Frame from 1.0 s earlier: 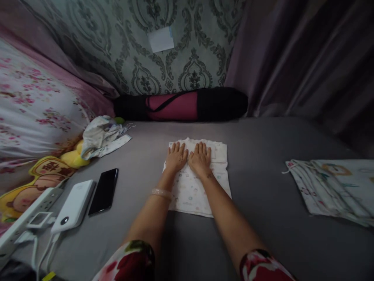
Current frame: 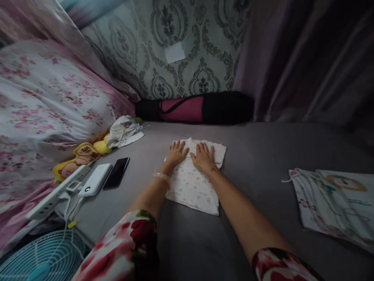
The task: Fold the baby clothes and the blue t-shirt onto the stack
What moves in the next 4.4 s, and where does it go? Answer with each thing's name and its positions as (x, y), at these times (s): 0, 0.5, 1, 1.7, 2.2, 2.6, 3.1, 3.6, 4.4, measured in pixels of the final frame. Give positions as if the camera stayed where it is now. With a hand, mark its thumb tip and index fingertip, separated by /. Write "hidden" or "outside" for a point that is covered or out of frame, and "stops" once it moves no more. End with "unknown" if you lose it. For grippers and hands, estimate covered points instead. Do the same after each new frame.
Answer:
white baby shirt with pastel print: (196, 176) (196, 176) (193, 175) (192, 176) (191, 175) (190, 173) (181, 173) (182, 173) (184, 169)
left hand: (187, 149)/(183, 142) (188, 149)/(185, 142) (188, 149)/(185, 143) (190, 150)/(194, 143) (179, 150)/(180, 142) (178, 156)/(178, 146) (155, 201)/(166, 194) (153, 195)/(157, 198) (155, 193)/(158, 188)

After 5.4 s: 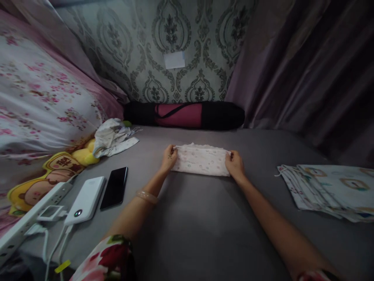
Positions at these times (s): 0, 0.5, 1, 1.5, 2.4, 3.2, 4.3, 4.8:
white baby shirt with pastel print: (201, 160) (202, 157) (202, 157) (202, 157) (200, 156) (210, 166) stops
left hand: (176, 149)/(178, 148) (180, 145)/(181, 143) (181, 147)/(181, 145) (179, 147)/(175, 149) (178, 153)/(176, 154) (199, 160)/(198, 156) (209, 169)/(206, 158) (204, 165)/(197, 156)
right hand: (228, 154)/(227, 152) (224, 148)/(225, 148) (224, 149)/(226, 152) (227, 149)/(227, 156) (223, 155)/(226, 154) (222, 163)/(220, 156) (212, 169)/(211, 159) (218, 168)/(221, 158)

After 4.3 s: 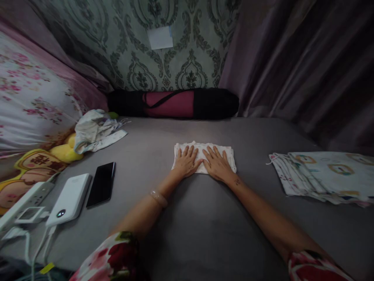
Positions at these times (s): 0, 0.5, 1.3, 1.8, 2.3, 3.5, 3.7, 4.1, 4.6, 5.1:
left hand: (202, 160)/(198, 149) (197, 156)/(190, 146) (190, 155)/(183, 147) (190, 155)/(185, 148) (174, 149)/(176, 142) (181, 148)/(184, 141) (197, 159)/(198, 150) (195, 157)/(193, 147) (189, 154)/(184, 147) (183, 147)/(183, 145)
right hand: (205, 160)/(204, 150) (210, 158)/(214, 148) (220, 156)/(226, 148) (206, 153)/(210, 145) (192, 151)/(197, 142) (188, 153)/(191, 144) (200, 160)/(201, 149) (211, 155)/(215, 146) (219, 154)/(226, 147) (229, 149)/(228, 149)

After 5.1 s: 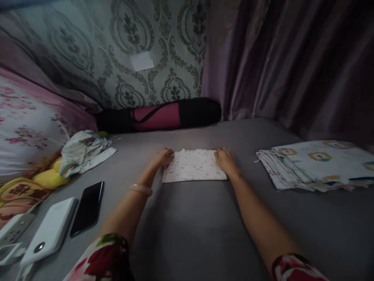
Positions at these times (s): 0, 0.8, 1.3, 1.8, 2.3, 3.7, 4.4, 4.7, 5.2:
white baby shirt with pastel print: (195, 165) (194, 163) (191, 136) (192, 160) stops
left hand: (172, 157)/(173, 155) (168, 155)/(169, 156) (161, 138)/(164, 135) (163, 169)/(169, 168) (189, 160)/(190, 152) (184, 157)/(179, 151) (173, 150)/(174, 148) (167, 148)/(169, 147) (157, 148)/(162, 149)
right hand: (216, 153)/(216, 153) (217, 149)/(214, 145) (220, 138)/(215, 135) (219, 164)/(215, 163) (196, 155)/(193, 148) (199, 157)/(200, 150) (193, 156)/(195, 147) (182, 163)/(184, 154) (171, 164)/(174, 154)

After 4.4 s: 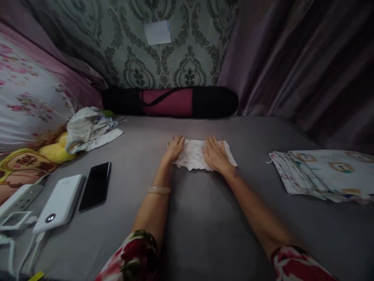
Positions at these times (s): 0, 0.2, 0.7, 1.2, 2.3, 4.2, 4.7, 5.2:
white baby shirt with pastel print: (200, 155) (203, 155) (202, 155) (202, 154) (201, 156) (200, 156) (252, 150) (373, 168)
left hand: (184, 140)/(184, 138) (178, 138)/(179, 136) (168, 136)/(172, 138) (169, 137)/(171, 136) (197, 151)/(196, 144) (185, 148)/(176, 149) unknown
right hand: (205, 149)/(207, 140) (193, 155)/(195, 145) (181, 154)/(184, 145) (171, 151)/(174, 142) (204, 148)/(206, 142) (227, 157)/(225, 154) (300, 152)/(296, 154) outside

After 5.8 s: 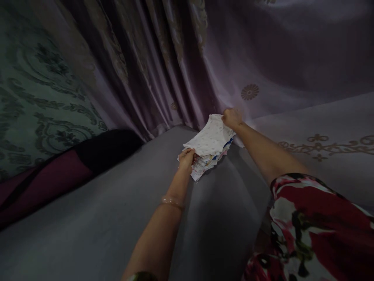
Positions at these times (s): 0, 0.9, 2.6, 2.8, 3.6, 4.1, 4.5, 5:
white baby shirt with pastel print: (210, 137) (206, 144) hidden hidden hidden hidden hidden hidden
white baby garment with blue trim: outside outside outside outside outside outside outside (64, 216)
left hand: (197, 147)/(196, 151) (207, 157)/(204, 164) (75, 237)/(73, 236) (72, 240)/(72, 239) unknown
right hand: (224, 117)/(226, 116) (212, 131)/(218, 130) unknown

